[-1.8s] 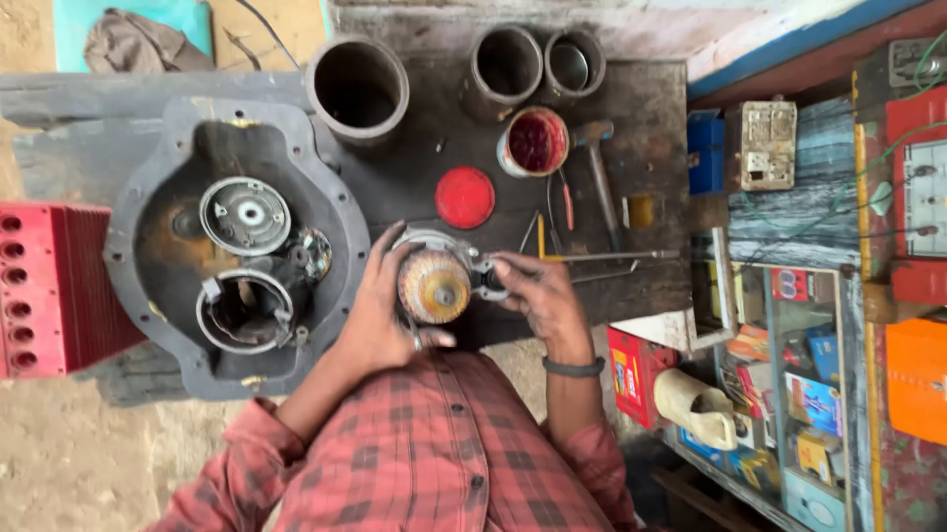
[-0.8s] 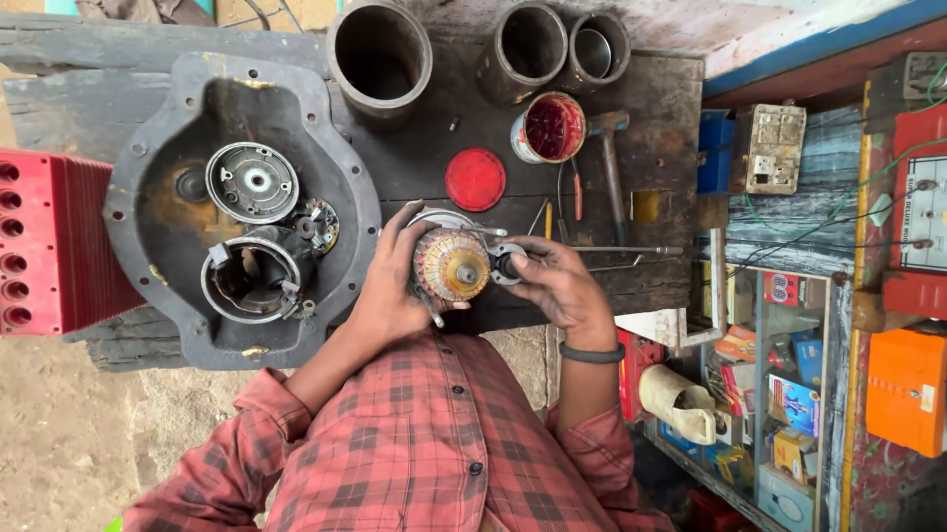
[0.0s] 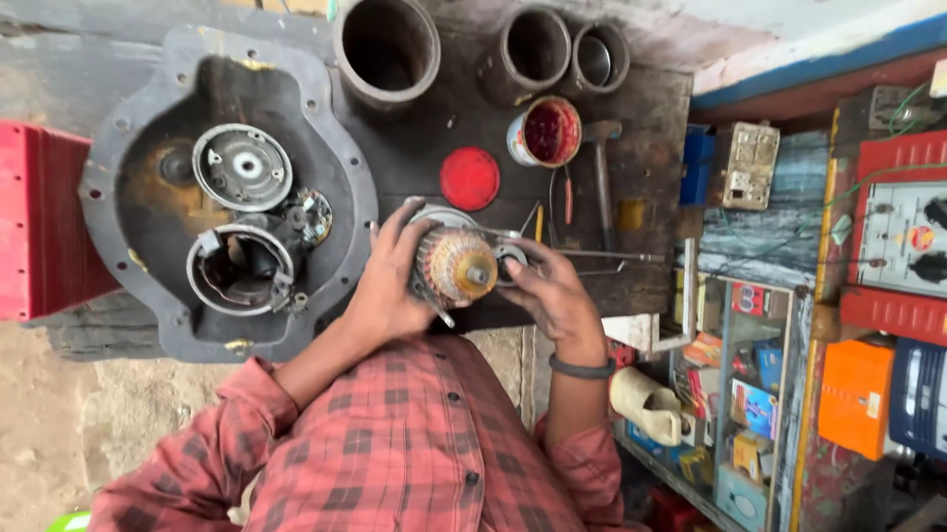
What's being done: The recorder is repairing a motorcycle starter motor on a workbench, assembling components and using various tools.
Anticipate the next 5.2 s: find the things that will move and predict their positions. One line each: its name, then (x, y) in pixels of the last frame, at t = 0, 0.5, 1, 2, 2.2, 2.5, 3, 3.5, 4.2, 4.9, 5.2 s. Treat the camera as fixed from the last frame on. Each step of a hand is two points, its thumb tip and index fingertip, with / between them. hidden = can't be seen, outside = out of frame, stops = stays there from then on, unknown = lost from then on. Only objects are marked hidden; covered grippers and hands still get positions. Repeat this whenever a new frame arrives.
left hand: (458, 302)/(430, 219) (455, 309)/(432, 216) (455, 306)/(430, 219) (446, 304)/(430, 223) (447, 302)/(429, 225) (448, 300)/(427, 225) (448, 303)/(425, 223) (442, 295)/(420, 221) (443, 284)/(420, 216) stops
right hand: (515, 262)/(507, 243) (530, 255)/(531, 226) (502, 265)/(518, 236) (513, 263)/(527, 243) (509, 261)/(525, 244) (506, 270)/(532, 235) (528, 256)/(542, 241) (535, 259)/(546, 245) (532, 255)/(539, 239) (527, 248)/(542, 228) (518, 250)/(537, 226)

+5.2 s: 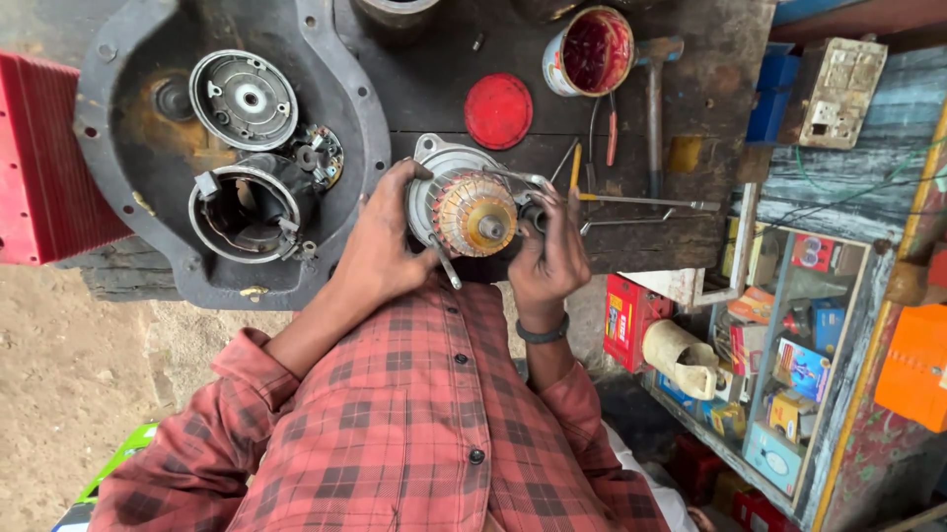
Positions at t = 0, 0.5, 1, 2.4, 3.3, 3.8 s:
black cylindrical starter field housing: (250, 210) (250, 210) (250, 210) (252, 204) (240, 206) (220, 315)
left hand: (445, 250)/(418, 169) (441, 251)/(418, 169) (441, 247)/(414, 167) (324, 222)/(164, 163) (268, 213)/(131, 150) (157, 333)/(161, 295)
right hand: (529, 216)/(552, 189) (533, 215)/(538, 194) (533, 216)/(544, 192) (526, 224)/(566, 194) (547, 275)/(570, 249) (445, 354)/(433, 333)

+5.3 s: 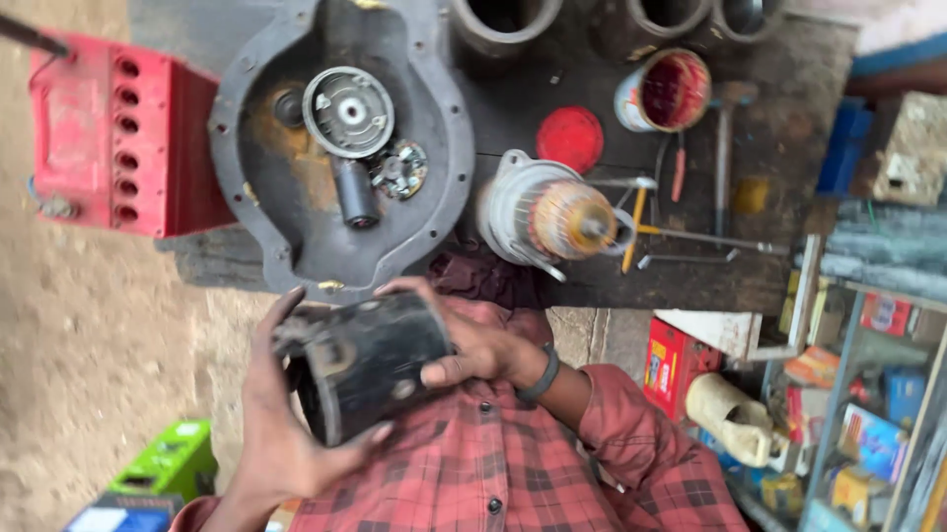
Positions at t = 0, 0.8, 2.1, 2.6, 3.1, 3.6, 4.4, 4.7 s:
black cylindrical starter field housing: (367, 364) (239, 336) (349, 191) (344, 175) (322, 197) stops
gray cylindrical starter solenoid with terminal studs: (355, 192) (349, 214) (541, 325) (601, 346) (625, 356) (657, 394) (628, 368) (635, 371)
left hand: (388, 429)/(298, 289) (233, 360)/(161, 300) (382, 236)/(345, 142) (381, 227)/(334, 132) (549, 404)/(548, 346) (639, 459)/(673, 373) (590, 386)/(630, 336) (594, 384)/(642, 332)
right hand: (430, 383)/(384, 291) (326, 212)/(355, 183) (572, 309)/(534, 321) (645, 343)/(583, 318) (676, 351)/(616, 346) (637, 430)/(718, 363) (612, 408)/(656, 343) (617, 401)/(668, 345)

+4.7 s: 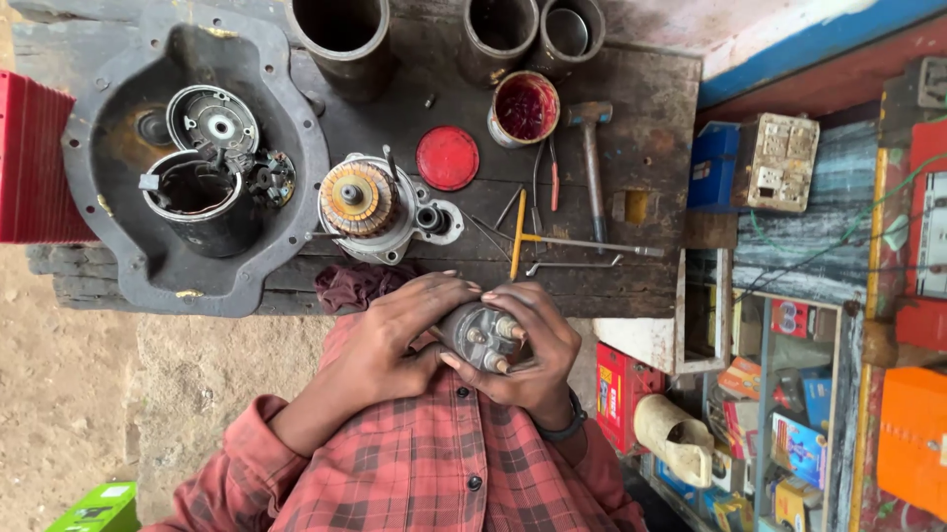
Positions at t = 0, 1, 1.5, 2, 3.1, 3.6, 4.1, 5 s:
copper-wound starter armature in silver drive housing: (365, 205) (365, 205) (365, 205) (365, 205) (344, 229) (334, 232) (334, 234) (320, 231)
gray cylindrical starter solenoid with terminal studs: (478, 335) (526, 236) (519, 239) (510, 236) (508, 238) (499, 243) (489, 227) (499, 200)
left hand: (438, 351)/(467, 288) (438, 318)/(394, 222) (426, 319)/(411, 222) (433, 298)/(411, 223) (439, 269)/(404, 227) (433, 269)/(411, 229) (436, 272)/(413, 229) (450, 329)/(402, 232)
right hand: (449, 358)/(488, 295) (564, 239)/(533, 184) (566, 225)/(526, 190) (539, 202)/(493, 211) (537, 229)/(512, 215) (524, 229)/(497, 216) (501, 219)/(496, 170) (528, 164)/(486, 161)

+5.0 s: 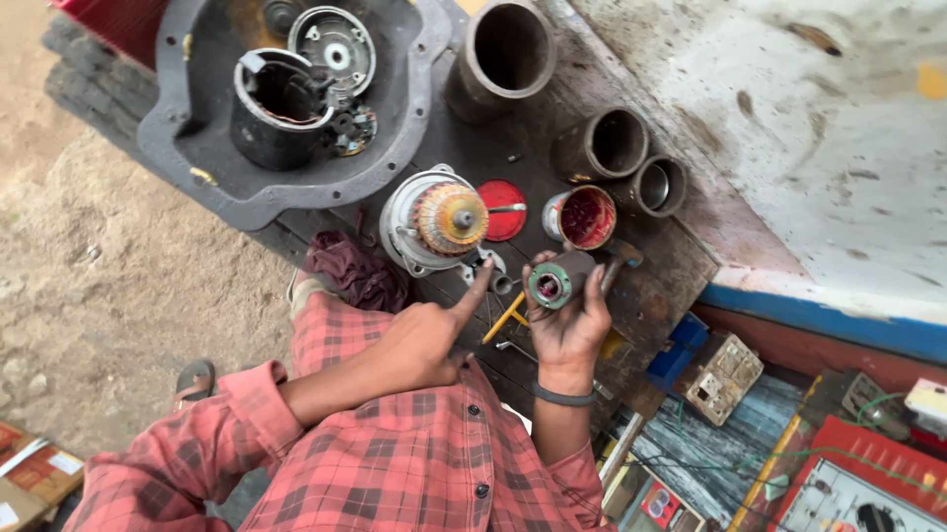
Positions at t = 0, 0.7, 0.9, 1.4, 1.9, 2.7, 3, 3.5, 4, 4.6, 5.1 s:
gray cylindrical starter solenoid with terminal studs: (559, 279) (565, 270) (564, 274) (548, 280) (528, 290) (518, 280) (521, 288) (516, 293) (528, 300) stops
left hand: (459, 358)/(478, 256) (460, 365)/(482, 260) (458, 363)/(480, 258) (458, 358)/(481, 253) (453, 356)/(481, 263) (451, 327)/(448, 304) (476, 334)/(473, 292) (503, 328)/(493, 295) (508, 317)/(477, 288) (500, 301)/(487, 293) (500, 293)/(484, 283)
right hand: (602, 269)/(567, 244) (595, 277)/(596, 233) (574, 297)/(616, 231) (531, 302)/(616, 243) (485, 309)/(587, 264) (472, 292)/(571, 255) (474, 295)/(552, 257) (472, 291)/(544, 265) (473, 288)/(536, 273) (475, 284)/(537, 268) (485, 286)/(526, 276)

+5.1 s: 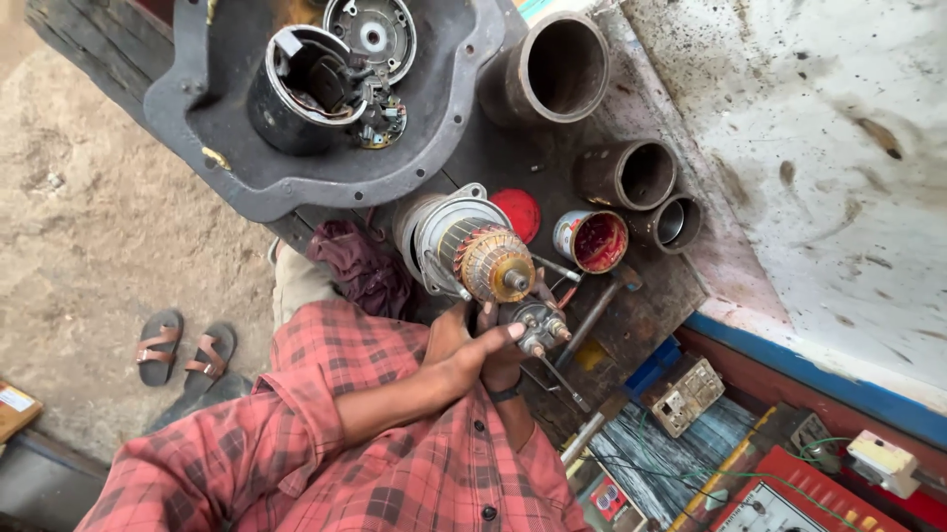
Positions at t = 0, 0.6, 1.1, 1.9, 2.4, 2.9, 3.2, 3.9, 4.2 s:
copper-wound starter armature in silver drive housing: (473, 251) (472, 258) (464, 247) (463, 243) (458, 255) (458, 241) (456, 235) (457, 245) (455, 244)
gray cylindrical starter solenoid with terminal studs: (534, 324) (519, 300) (522, 302) (529, 297) (532, 307) (536, 308) (535, 312) stops
left hand: (512, 328)/(491, 307) (500, 311)/(492, 309) (488, 304)/(494, 287) (507, 287)/(507, 290) (500, 284)/(497, 305) (481, 296)/(460, 297) (463, 291)/(461, 303) (477, 317)/(475, 307) (466, 297)/(461, 309)
right hand: (486, 304)/(529, 300) (482, 281)/(541, 298) (519, 358)/(547, 293) (575, 282)/(530, 279) (581, 256)/(538, 277) (614, 266)/(549, 277) (641, 294)/(543, 285) (634, 298)/(541, 284) (633, 297)/(542, 287)

